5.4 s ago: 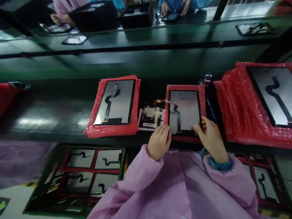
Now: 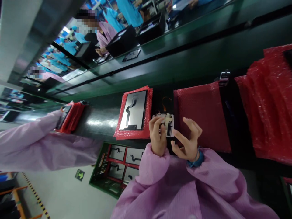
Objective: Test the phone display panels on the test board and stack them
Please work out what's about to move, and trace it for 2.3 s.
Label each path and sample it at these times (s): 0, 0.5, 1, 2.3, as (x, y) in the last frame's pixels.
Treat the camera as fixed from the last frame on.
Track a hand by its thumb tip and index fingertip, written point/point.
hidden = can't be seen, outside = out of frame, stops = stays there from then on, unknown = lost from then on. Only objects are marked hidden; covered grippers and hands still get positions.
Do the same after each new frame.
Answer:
display panel with black flex cable: (175, 113) (180, 112) (180, 111) (196, 117)
left hand: (162, 124)/(165, 117) (164, 133)/(170, 126) (168, 135)/(171, 126) (176, 114)/(176, 117)
right hand: (174, 140)/(171, 131) (178, 139)/(178, 130) (180, 138)/(180, 130) (181, 116)/(178, 116)

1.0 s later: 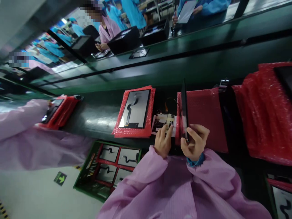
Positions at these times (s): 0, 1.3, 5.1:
display panel with black flex cable: (185, 111) (70, 121) (70, 121)
left hand: (169, 135)/(172, 126) (178, 115)/(178, 118) unknown
right hand: (184, 137)/(187, 128) (182, 116)/(180, 117) (290, 149)/outside

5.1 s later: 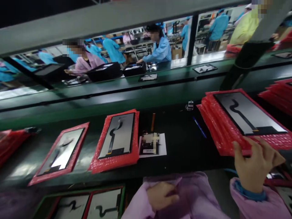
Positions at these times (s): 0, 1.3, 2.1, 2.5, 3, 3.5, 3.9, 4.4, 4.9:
display panel with black flex cable: (246, 113) (199, 131) (181, 135) stops
red bubble-wrap sleeve: (245, 119) (200, 137) (182, 139) stops
orange test board ribbon cable: (153, 120) (153, 120) (153, 120) (151, 113) (154, 118) hidden hidden hidden hidden
right hand: (234, 141)/(242, 134) (217, 163)/(222, 151) (182, 139)/(180, 129) (174, 139)/(174, 125) (168, 130)/(168, 118) (168, 131)/(169, 136) stops

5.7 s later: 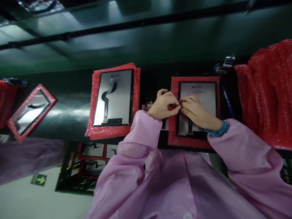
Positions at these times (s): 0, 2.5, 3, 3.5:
display panel with black flex cable: (197, 109) (175, 104) (175, 103) (175, 106)
right hand: (180, 108)/(177, 111) (162, 149)/(160, 125) (162, 151)/(160, 126) (183, 148)/(177, 110)

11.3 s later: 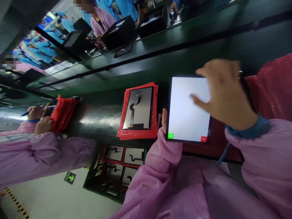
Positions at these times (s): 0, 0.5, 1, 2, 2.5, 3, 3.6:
display panel with black flex cable: hidden hidden (204, 112) (208, 119) (231, 118) (208, 119) (208, 122)
right hand: (190, 95)/(197, 71) (197, 106)/(189, 103) (213, 107)/(197, 95) (214, 102)/(203, 93) (248, 120)/(255, 97) (224, 122)/(226, 108) (188, 110)/(189, 113)

